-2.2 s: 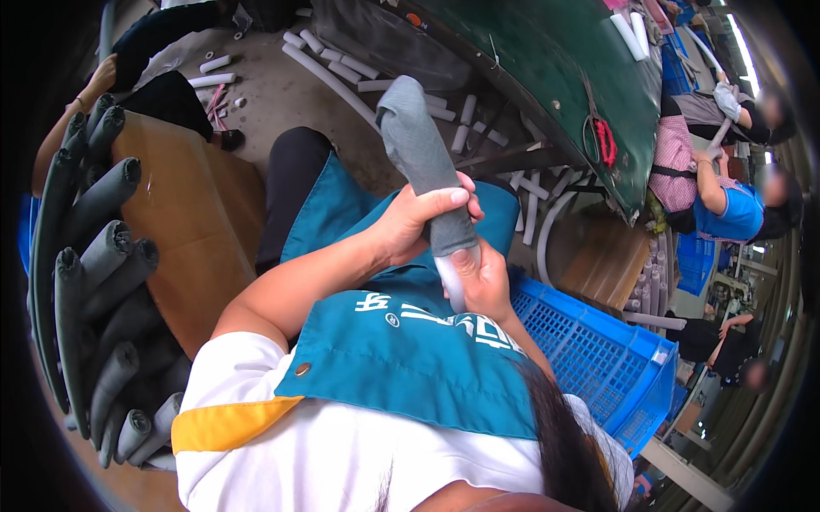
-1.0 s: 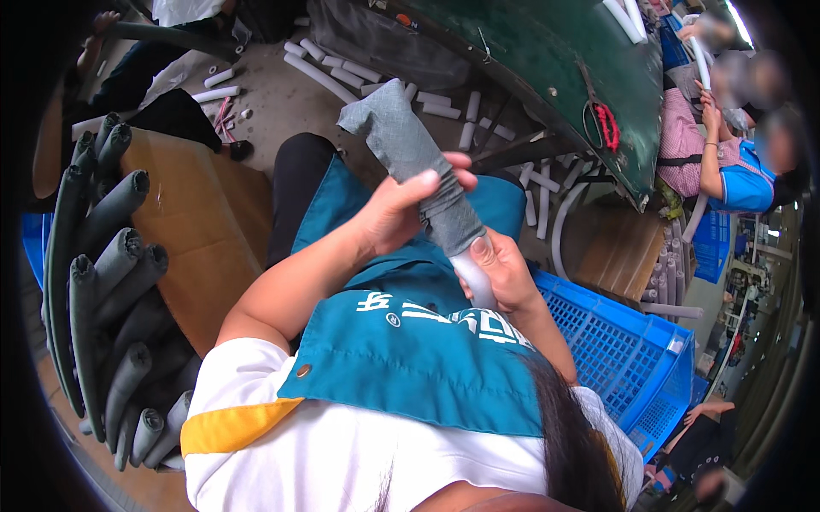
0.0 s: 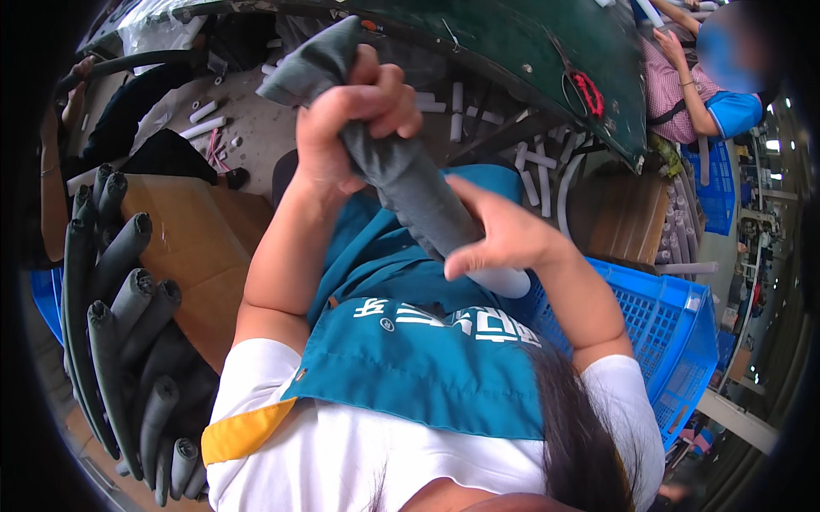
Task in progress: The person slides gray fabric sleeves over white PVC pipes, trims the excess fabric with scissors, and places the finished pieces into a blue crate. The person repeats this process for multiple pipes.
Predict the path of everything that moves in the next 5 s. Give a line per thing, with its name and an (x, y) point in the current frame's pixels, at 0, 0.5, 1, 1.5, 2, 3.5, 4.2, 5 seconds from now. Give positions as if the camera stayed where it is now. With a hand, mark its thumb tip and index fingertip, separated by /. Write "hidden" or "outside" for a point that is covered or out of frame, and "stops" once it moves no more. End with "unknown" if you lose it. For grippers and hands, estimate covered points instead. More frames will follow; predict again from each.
gray fabric sleeve: (395, 166) (394, 148) (405, 140) (392, 126) (396, 128) (365, 200) (354, 199) (501, 183)
long white foam tube: (500, 279) (503, 287) (510, 283) (511, 286) (513, 291) (561, 223) (552, 229) (565, 230)
left hand: (375, 89)/(350, 93) (369, 81)/(381, 63) (389, 108)/(420, 87) (424, 147)/(444, 123) (429, 148)/(445, 120) (200, 156)/(240, 174) (191, 156)/(222, 177) (494, 233)/(465, 111)
right hand: (434, 273)/(419, 208) (425, 247)/(432, 213) (447, 241)/(443, 217) (453, 250)/(448, 230) (458, 253)/(455, 227) (454, 228)/(473, 210) (455, 230)/(475, 214) (491, 209)/(512, 171)

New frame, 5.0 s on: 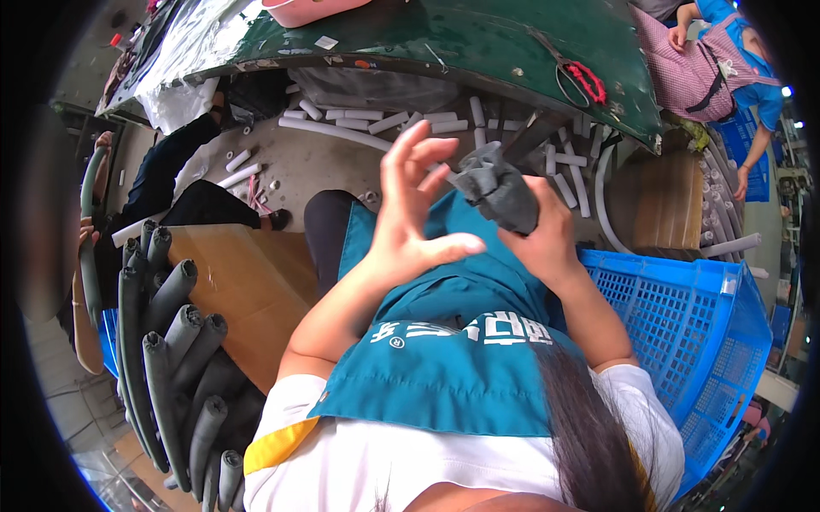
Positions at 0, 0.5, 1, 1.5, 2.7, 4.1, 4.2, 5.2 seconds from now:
gray fabric sleeve: (502, 195) (501, 215) (500, 216) (502, 222) (490, 240) (473, 258) (467, 259) (477, 229)
long white foam tube: (572, 231) (582, 231) (573, 227) hidden (578, 216) (577, 235) (574, 235) (591, 209)
left hand: (481, 247)/(441, 136) (457, 235)/(461, 201) (455, 257)/(485, 231) (459, 257)/(476, 253) (434, 257)/(445, 247) (440, 260)/(437, 248) (441, 263)/(438, 252) (396, 265)/(385, 248)
right hand: (498, 221)/(509, 181) (511, 218)/(514, 186) (509, 216)/(512, 187) (514, 214)/(519, 190) (499, 235)/(493, 212) (468, 260)/(463, 223) (461, 263)/(457, 229) (501, 211)/(503, 209)

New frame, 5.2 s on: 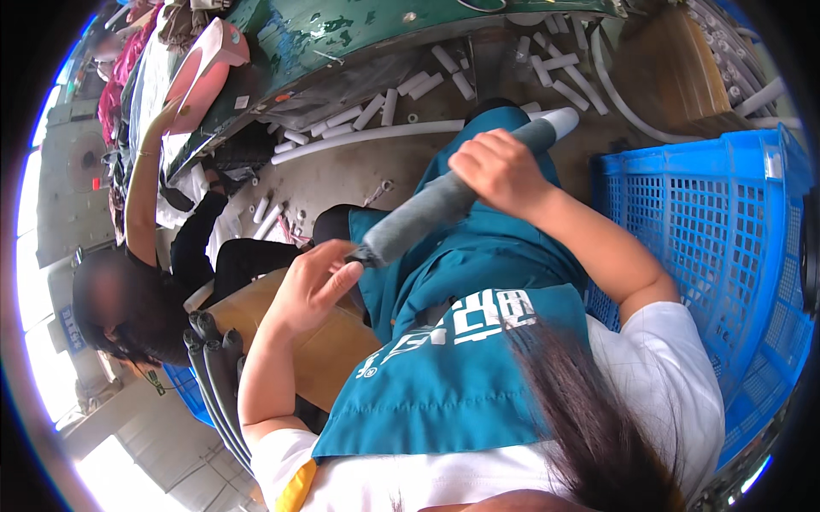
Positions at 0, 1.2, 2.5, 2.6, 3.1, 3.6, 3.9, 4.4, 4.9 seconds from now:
gray fabric sleeve: (438, 202) (408, 251) (374, 272) (358, 319) (352, 321) (351, 320) (334, 320) (331, 320) (337, 325)
long white foam tube: (561, 122) (520, 118) (488, 100) (471, 99) (417, 92) (391, 90) (365, 89) (362, 88) (376, 96)
red-handled scissors: outside outside outside outside outside outside (438, 87) (424, 224) (405, 218)
left hand: (366, 276)/(359, 261) (348, 354)/(350, 325) (376, 326)/(367, 293) (403, 272)/(404, 261) (395, 251)/(389, 236) (369, 233)/(388, 218) (336, 212)/(360, 222) (337, 210)/(351, 215) (357, 215)/(369, 217)
right hand: (462, 169)/(463, 167) (450, 170)/(449, 166) (439, 157)/(423, 147) (408, 191)/(389, 184) (401, 178)/(392, 174) outside (449, 106)/(433, 93) (421, 247)/(425, 238) (396, 245)/(409, 236)

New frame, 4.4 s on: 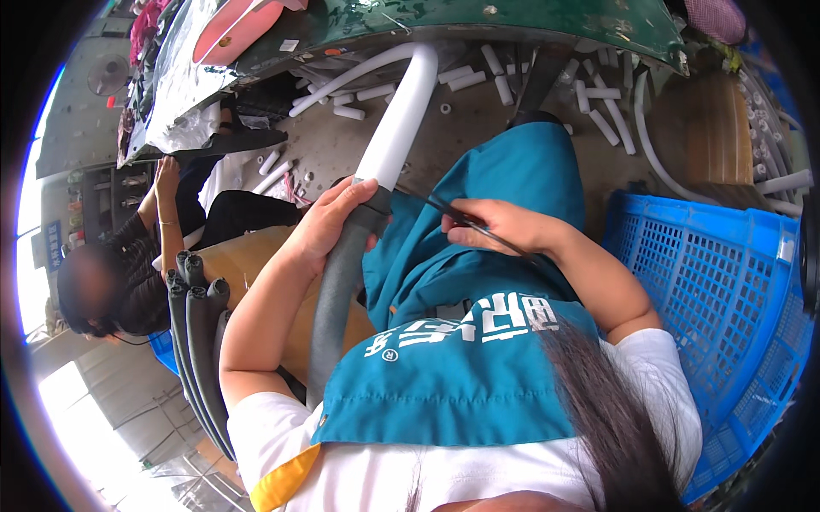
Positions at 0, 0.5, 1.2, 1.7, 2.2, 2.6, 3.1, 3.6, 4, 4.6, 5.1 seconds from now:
gray fabric sleeve: (336, 292) (343, 298) (361, 297) (363, 304) (359, 287) (370, 298) (392, 304) (263, 392) (206, 404) (238, 394) (238, 394)
long white foam tube: (420, 64) (432, 76) (377, 153) stops
red-handled scissors: (455, 215) (439, 205) (566, 47) outside stops
left hand: (371, 178)/(380, 188) (391, 189)/(400, 195) (390, 236)/(417, 211) (394, 233)/(400, 199) (362, 321)/(381, 271) (380, 340)/(396, 287) (382, 363)/(360, 326) (304, 395)/(282, 373) (215, 402)/(188, 384) (247, 185)/(248, 159) (363, 160)/(369, 151)
right hand: (448, 237)/(449, 230) (425, 229)/(434, 223) (534, 61)/(554, 43) (400, 214)/(345, 216) (537, 72)/(550, 80) (454, 205)/(444, 197) (418, 255)/(412, 247) (327, 376)/(314, 359) (279, 201)/(278, 202) (444, 35)/outside (453, 28)/outside

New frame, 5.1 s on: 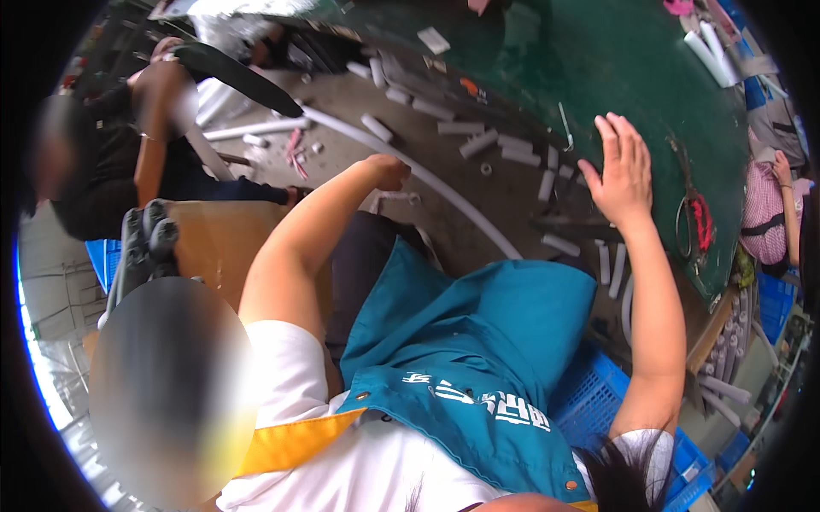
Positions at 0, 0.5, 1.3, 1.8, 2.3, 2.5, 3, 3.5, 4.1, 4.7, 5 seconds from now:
long white foam tube: (429, 179) (433, 183) (429, 133) (397, 116) (400, 218) (380, 303) (622, 156) (712, 130) (700, 104) (686, 127) (685, 144)
left hand: (394, 187)/(403, 180) (458, 201)/(457, 194) (506, 185)/(514, 178) (532, 215)/(531, 209) (521, 292)/(538, 289) (127, 301)/(102, 305) (431, 243)/(424, 230) (477, 274)/(470, 271) (486, 279)/(479, 281) (415, 129)/(415, 135) outside
right hand: (590, 160)/(602, 117) (611, 177)/(627, 130) (615, 176)/(626, 127) (591, 150)/(608, 114) (490, 241)/(491, 199) (495, 298)/(484, 235) (621, 200)/(639, 175) (669, 213)/(674, 200) (670, 242)/(676, 241) (650, 208)/(661, 195) (650, 191)/(660, 179)

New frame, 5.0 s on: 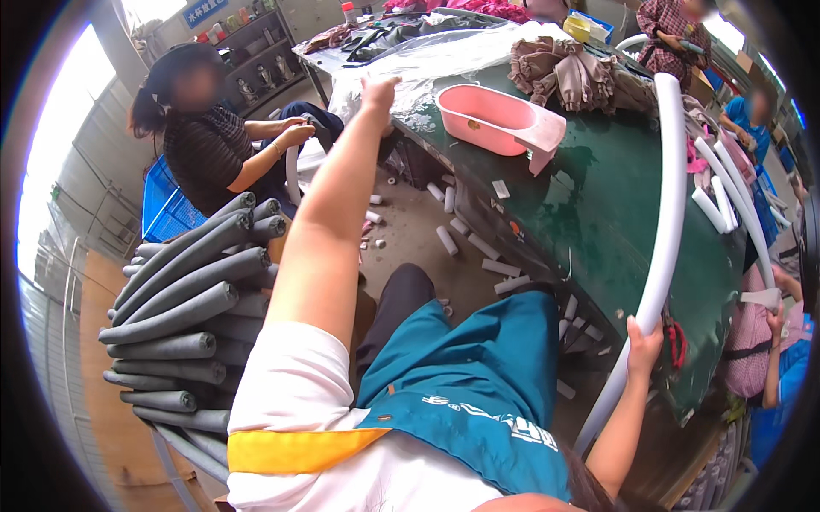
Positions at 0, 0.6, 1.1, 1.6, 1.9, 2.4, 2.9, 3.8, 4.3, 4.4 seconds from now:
long white foam tube: (659, 275) (642, 291) (654, 290) (593, 293) (512, 319) (532, 327) (558, 390) stops
left hand: (392, 77)/(377, 75) (503, 173)/(502, 176) (455, 311)/(460, 301) (466, 242)/(473, 215) (460, 204)/(468, 196) (502, 273)/(498, 247) (410, 223)/(412, 216) (407, 226)/(407, 220) (399, 233)/(401, 227) (402, 232)/(404, 226)
right hand: (632, 319)/(643, 310) (626, 316)/(638, 315) (629, 322)/(640, 315) (578, 347)/(593, 333) (539, 404)/(551, 383) (513, 325)/(530, 299) (495, 353)/(512, 340) (491, 342)/(510, 335) stops

